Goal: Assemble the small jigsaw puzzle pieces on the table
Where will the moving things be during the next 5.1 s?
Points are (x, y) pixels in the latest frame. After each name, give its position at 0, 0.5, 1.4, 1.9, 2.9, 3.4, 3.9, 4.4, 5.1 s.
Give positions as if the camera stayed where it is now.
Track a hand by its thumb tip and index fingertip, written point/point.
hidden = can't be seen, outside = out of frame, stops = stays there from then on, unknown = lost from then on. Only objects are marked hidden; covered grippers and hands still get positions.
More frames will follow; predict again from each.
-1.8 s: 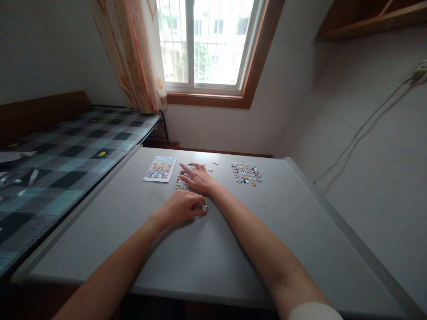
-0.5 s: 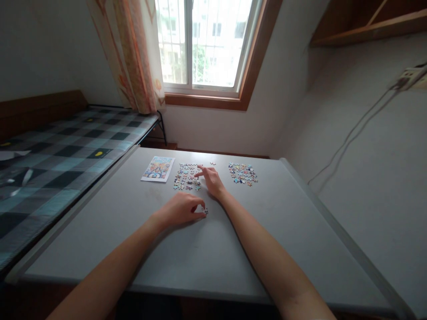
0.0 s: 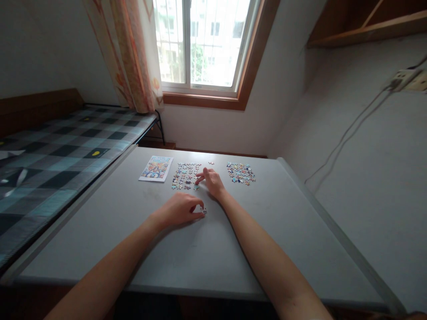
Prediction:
small jigsaw piece: (204, 211) (205, 211) (204, 211) (205, 216) (207, 219) (202, 196) (193, 186) (192, 185) hidden
small jigsaw piece: hidden hidden hidden hidden hidden (209, 173) (197, 181) (196, 182) (206, 164)
left hand: (203, 216)/(202, 211) (204, 215)/(202, 211) (204, 215)/(202, 212) (204, 220)/(204, 216) (207, 224)/(205, 221) (202, 201)/(199, 197) (195, 190)/(191, 186) (194, 189)/(193, 181) (193, 188)/(192, 188)
right hand: (205, 168)/(194, 181) (202, 170)/(196, 186) (193, 175)/(186, 180) (187, 178)/(181, 186) (179, 175)/(175, 183) (211, 173)/(207, 172) (196, 182)/(193, 181) (196, 185)/(194, 181) (207, 162)/(206, 163)

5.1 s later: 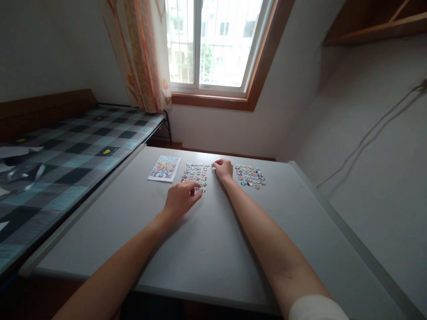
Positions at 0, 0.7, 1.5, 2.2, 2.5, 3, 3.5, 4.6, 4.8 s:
small jigsaw piece: (213, 170) (215, 170) (217, 171) (213, 168) (213, 174) (208, 183) (206, 186) stops
right hand: (214, 164)/(214, 165) (212, 170)/(209, 170) (214, 171)/(216, 171) (214, 168)/(214, 169) (212, 173)/(214, 171) (208, 185)/(207, 179) (206, 189)/(205, 181) (207, 190)/(208, 183) (206, 190)/(209, 186)

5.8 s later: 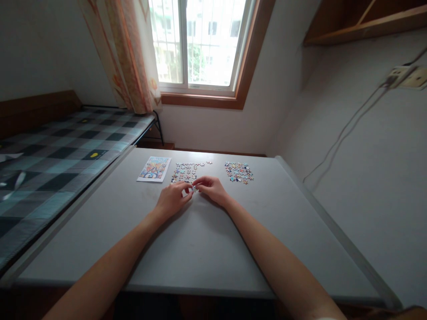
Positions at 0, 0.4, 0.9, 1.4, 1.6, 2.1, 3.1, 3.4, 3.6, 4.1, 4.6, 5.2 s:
small jigsaw piece: (191, 188) (192, 188) hidden hidden hidden hidden hidden hidden hidden hidden (202, 200) (203, 201)
small jigsaw piece: (209, 163) (209, 163) (209, 163) (209, 163) (209, 163) (209, 163) (213, 194) (214, 195) (215, 197) (210, 196) (207, 200) (207, 201)
small jigsaw piece: (194, 186) (195, 185) (200, 173) (203, 168) stops
left hand: (191, 193)/(192, 191) (191, 191)/(191, 190) (193, 191)/(192, 194) (193, 192)/(192, 195) (193, 192)/(192, 195) (193, 192)/(192, 194) (201, 205)/(201, 208) (201, 206)/(201, 208) (201, 206)/(202, 208) (200, 202)/(200, 200) (202, 203)/(201, 200) (201, 203)/(202, 203)
right hand: (196, 187)/(194, 185) (196, 187)/(195, 185) (201, 173)/(200, 173) (204, 169)/(202, 167) (199, 175)/(200, 173) (204, 170)/(207, 164) (213, 197)/(211, 194) (214, 197)/(216, 196) (216, 198)/(217, 197) (211, 199)/(213, 198) (209, 200)/(207, 200) (209, 202)/(205, 198)

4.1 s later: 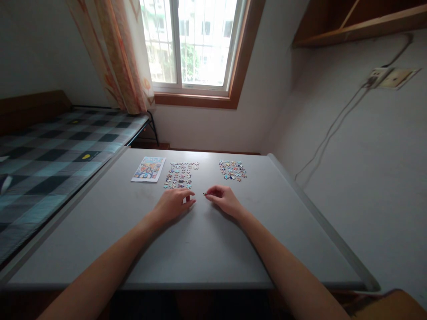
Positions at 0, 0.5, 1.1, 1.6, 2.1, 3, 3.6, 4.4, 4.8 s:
right hand: (206, 197)/(207, 196) (203, 198)/(202, 198) (203, 200)/(200, 196) (203, 200)/(200, 194) (202, 199)/(203, 199) (203, 200)/(203, 201) (203, 201)/(203, 202) (206, 197)/(204, 197) (225, 184)/(230, 176)

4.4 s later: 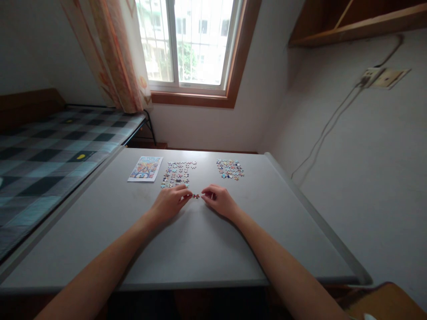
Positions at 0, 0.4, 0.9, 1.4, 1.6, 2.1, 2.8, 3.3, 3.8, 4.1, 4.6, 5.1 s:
small jigsaw piece: (197, 196) (197, 195) (197, 195) (197, 196) (197, 196) (198, 195) (230, 177) (245, 179) hidden hidden hidden hidden
right hand: (203, 196)/(202, 196) (222, 183)/(227, 175) (220, 181)/(225, 174) (248, 181)/(243, 174) (247, 182)/(241, 175) (212, 185)/(210, 188) (229, 177)/(228, 179) (246, 179)/(247, 182) (244, 177)/(244, 172) (243, 178)/(246, 178) stops

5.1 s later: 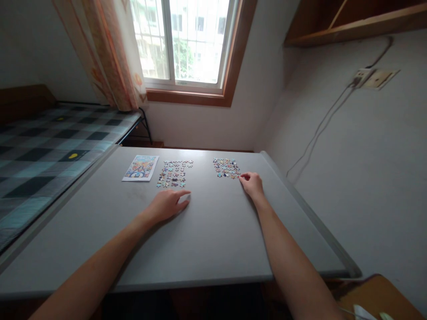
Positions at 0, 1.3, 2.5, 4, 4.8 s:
right hand: (241, 177)/(241, 177) (223, 181)/(221, 177) (210, 171)/(216, 169) (207, 164)/(216, 156) (226, 170)/(231, 156)

